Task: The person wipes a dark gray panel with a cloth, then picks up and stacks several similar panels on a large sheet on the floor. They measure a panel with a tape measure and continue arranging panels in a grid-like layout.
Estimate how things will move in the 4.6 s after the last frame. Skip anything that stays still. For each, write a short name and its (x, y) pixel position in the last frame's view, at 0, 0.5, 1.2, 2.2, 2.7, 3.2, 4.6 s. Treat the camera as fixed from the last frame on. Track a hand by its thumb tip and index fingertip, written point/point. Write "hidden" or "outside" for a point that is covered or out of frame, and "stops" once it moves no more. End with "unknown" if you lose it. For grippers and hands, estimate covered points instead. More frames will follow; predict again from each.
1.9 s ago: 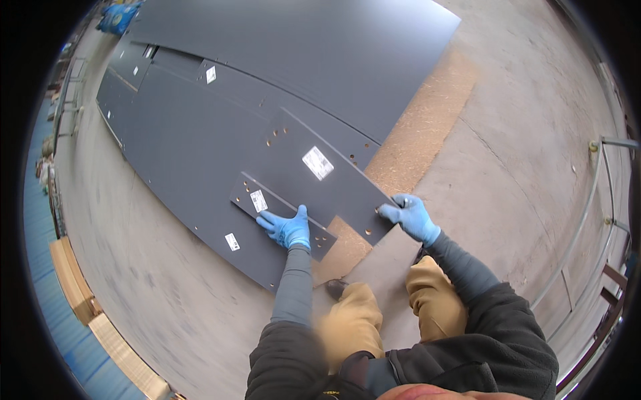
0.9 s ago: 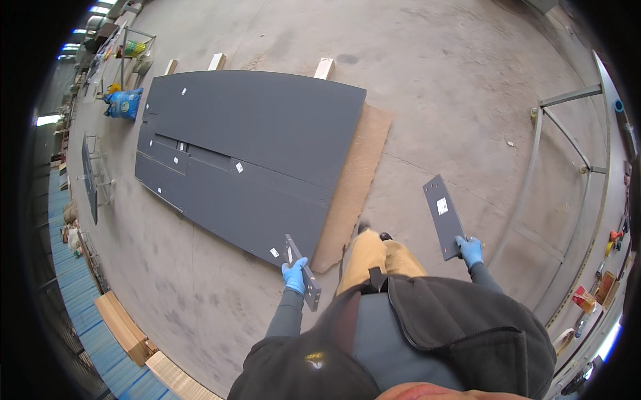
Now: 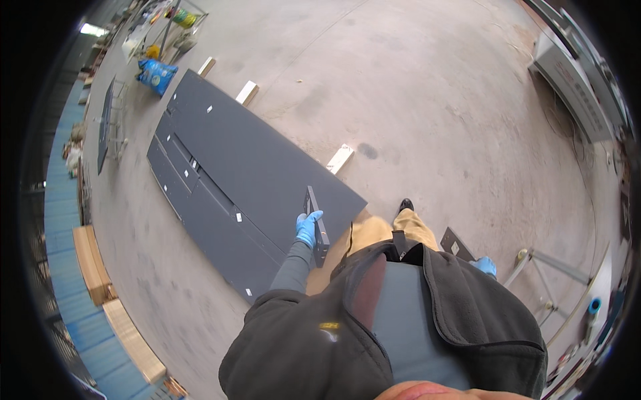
short dark gray panel with label: (317, 226) (315, 195) (293, 117) (253, 132) (257, 170) (259, 178) (259, 176)
wider short dark gray panel with label: (460, 250) (445, 106) (313, 22) (221, 114) (235, 140) (236, 145) (220, 197)
left hand: (318, 211)/(311, 212) (307, 172)/(311, 178) (278, 102)/(282, 110) (245, 118)/(240, 138) (255, 159)/(243, 171) (259, 168)/(249, 179) (254, 166)/(245, 180)
right hand: (471, 263)/(476, 264) (462, 115)/(471, 123) (328, 15)/(337, 16) (220, 100)/(223, 99) (226, 127)/(228, 126) (232, 131)/(223, 139) (223, 191)/(224, 198)

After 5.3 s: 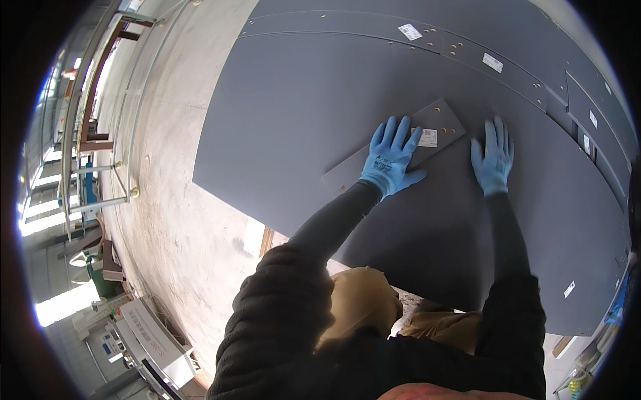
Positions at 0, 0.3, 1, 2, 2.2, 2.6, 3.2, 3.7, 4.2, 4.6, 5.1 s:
short dark gray panel with label: (396, 150) (395, 151) (395, 151) (395, 151) (395, 151) (395, 151) (395, 151) (395, 151) (395, 151) (399, 139) (428, 195)
left hand: (421, 173)/(420, 128) (393, 161)/(369, 124) (261, 209)/(274, 200) (310, 223)/(320, 216) (307, 221)/(319, 216) (299, 221)/(319, 217) (299, 220)/(321, 215) (301, 219)/(312, 214) (363, 186)/(337, 146) (371, 181)/(355, 135) (377, 237)/(372, 179)
right hand: (479, 140)/(490, 121) (482, 179)/(496, 164) (484, 182)/(496, 168) (448, 287)/(447, 262) (444, 300)/(436, 284) (443, 300)/(435, 284) (445, 300)/(436, 283) (444, 299)/(437, 282) (461, 284)/(475, 263) (461, 285)/(473, 262) (470, 318)/(491, 301)

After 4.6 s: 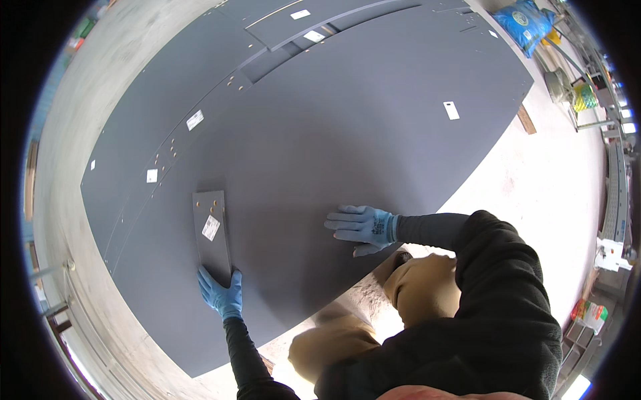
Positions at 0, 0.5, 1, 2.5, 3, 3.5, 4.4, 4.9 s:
short dark gray panel with label: (212, 240) (237, 260) outside (595, 128) (608, 89) hidden (616, 114) (618, 107)
left hand: (238, 274)/(199, 267) (260, 306)/(213, 289) outside (605, 155)/(581, 116) (615, 98)/(603, 92) unknown
right hand: (354, 253)/(335, 233) (389, 261)/(384, 232) (504, 355)/(503, 342) (608, 237)/(598, 242) (625, 165)/(618, 169) unknown

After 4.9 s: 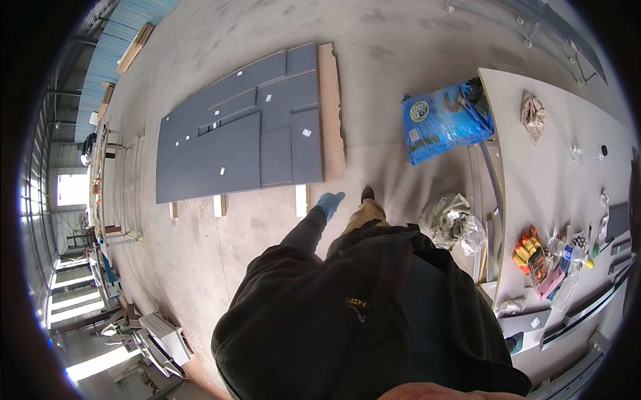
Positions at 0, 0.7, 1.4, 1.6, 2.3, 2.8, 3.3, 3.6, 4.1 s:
long narrow dark gray panel: (586, 300) (586, 300) (585, 304) (586, 303) (617, 288) (494, 23) (474, 65) (470, 90) (467, 111)
crumpled beige cloth: (533, 116) (533, 116) (533, 116) (533, 116) (533, 116) (533, 116) (533, 116) (531, 112) (444, 87)
left hand: (345, 193)/(340, 200) (377, 161)/(371, 165) (411, 209)/(407, 213) (412, 208)/(409, 212) (461, 183)/(461, 180) (526, 84)/(527, 64) (430, 94)/(429, 67) (423, 110)/(426, 85) (443, 107)/(442, 100)
right hand: (517, 301)/(518, 299) (518, 314)/(521, 320) (565, 312)/(566, 321) (564, 317)/(564, 319) (596, 297)/(593, 294) (467, 159)/(490, 144) (513, 105)/(532, 99) (529, 115)/(538, 107) (444, 108)/(447, 86)

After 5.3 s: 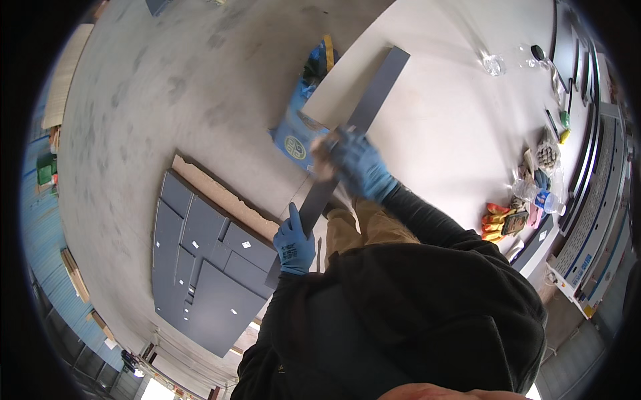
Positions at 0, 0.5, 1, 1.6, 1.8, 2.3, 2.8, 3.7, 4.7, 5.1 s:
long narrow dark gray panel: (339, 160) (338, 165) (342, 164) (344, 166) (347, 166) (351, 165) (352, 167) (347, 172) (290, 119) (251, 145)
crumpled beige cloth: (329, 154) (382, 58) (328, 174) (343, 148) (335, 171) (382, 103) (377, 56) (365, 102) (326, 185) (353, 171)
left hand: (310, 231)/(291, 205) (309, 231)/(292, 204) (314, 227)/(298, 201) (319, 228)/(301, 202) (322, 230)/(304, 205) (327, 254)/(335, 238) (329, 248)/(340, 241) (326, 245)/(337, 239) (336, 226)/(337, 201) (229, 217)/(221, 195)
right hand: (339, 165)/(330, 145) (374, 69)/(384, 48) (336, 184)/(332, 177) (348, 163)/(348, 157) (341, 180)/(339, 174) (385, 124)/(383, 123) (374, 64)/(372, 54) (362, 128)/(358, 119) (314, 185)/(312, 172) (324, 204)/(324, 174)

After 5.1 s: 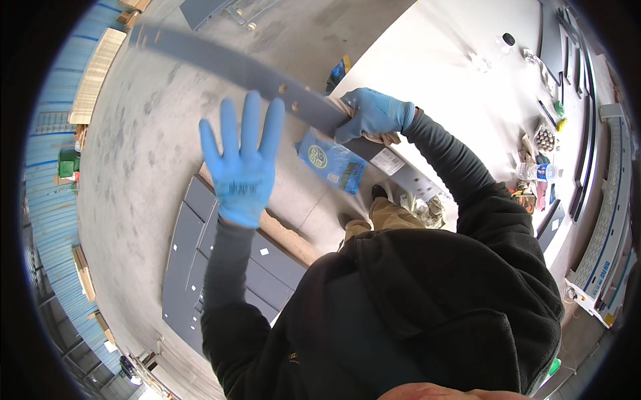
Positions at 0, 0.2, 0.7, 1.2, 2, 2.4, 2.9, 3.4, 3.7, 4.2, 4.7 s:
long narrow dark gray panel: (288, 98) (297, 144) (337, 157) (345, 169) (350, 174) (351, 175) (360, 175) (362, 168) (363, 167) (351, 151) (354, 153)
crumpled beige cloth: (363, 122) (352, 130) (339, 157) (401, 86) (398, 88) (390, 101) (382, 129) (394, 79) (377, 114) (414, 77) (384, 95)
left hand: (264, 140)/(267, 106) (276, 144)/(282, 110) (335, 184)/(315, 158) (339, 192)/(322, 170) (345, 201)/(325, 178) (345, 200)/(328, 181) (352, 194)/(365, 200) (352, 196)/(363, 203) (353, 195)/(362, 202) (338, 200)/(350, 205) (346, 201)/(356, 207)
right hand: (340, 143)/(341, 129) (347, 146)/(345, 125) (341, 172)/(331, 149) (392, 96)/(397, 76) (394, 98)/(392, 80) (387, 110)/(383, 89) (382, 145)/(374, 118) (385, 97)/(388, 75) (378, 129)/(371, 107) (417, 70)/(414, 66) (381, 92)/(380, 83)

